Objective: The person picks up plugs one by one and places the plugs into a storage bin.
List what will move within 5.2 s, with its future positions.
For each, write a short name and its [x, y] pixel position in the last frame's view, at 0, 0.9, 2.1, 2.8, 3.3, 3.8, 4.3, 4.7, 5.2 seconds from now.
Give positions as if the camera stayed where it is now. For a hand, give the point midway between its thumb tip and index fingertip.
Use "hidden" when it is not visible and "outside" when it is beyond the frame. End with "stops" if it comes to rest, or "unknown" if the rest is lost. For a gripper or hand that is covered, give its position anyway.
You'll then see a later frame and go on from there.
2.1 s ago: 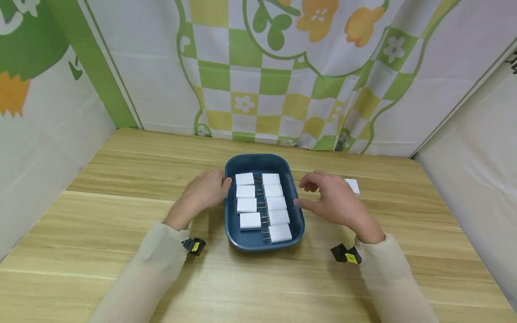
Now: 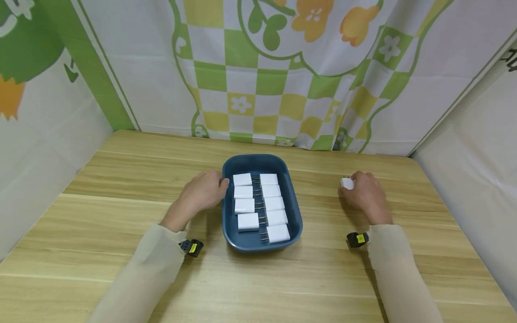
white charger plug: [347, 183] [345, 187] [338, 195] [336, 196] [336, 197] [335, 190] [331, 188] [324, 188] [315, 192]
right hand: [338, 183] [339, 186] [333, 203] [324, 197] [325, 197] [323, 191] [319, 187] [312, 189] [302, 193]

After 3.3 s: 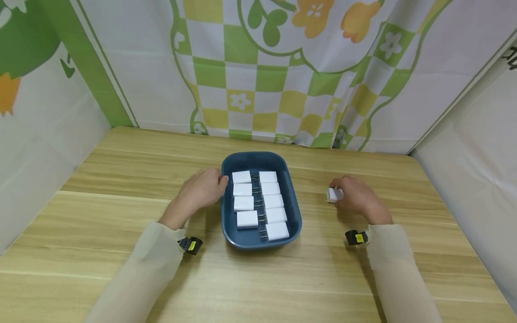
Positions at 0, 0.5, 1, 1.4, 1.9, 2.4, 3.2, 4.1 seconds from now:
white charger plug: [335, 195] [335, 188] [331, 186] [324, 187] [314, 190] [298, 194] [269, 201] [248, 222]
right hand: [325, 195] [323, 189] [318, 185] [311, 187] [302, 191] [286, 196] [258, 203] [239, 223]

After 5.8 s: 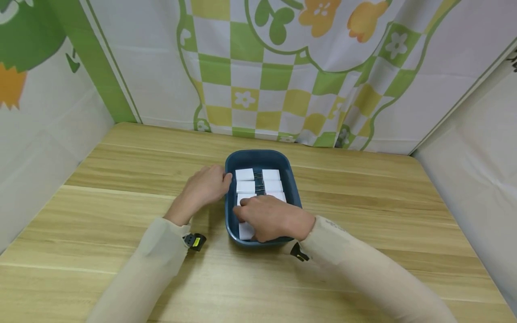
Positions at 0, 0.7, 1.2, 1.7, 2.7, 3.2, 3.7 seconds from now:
right hand: [242, 227] [239, 230] [240, 231] [241, 231] [282, 183] [290, 186] unknown

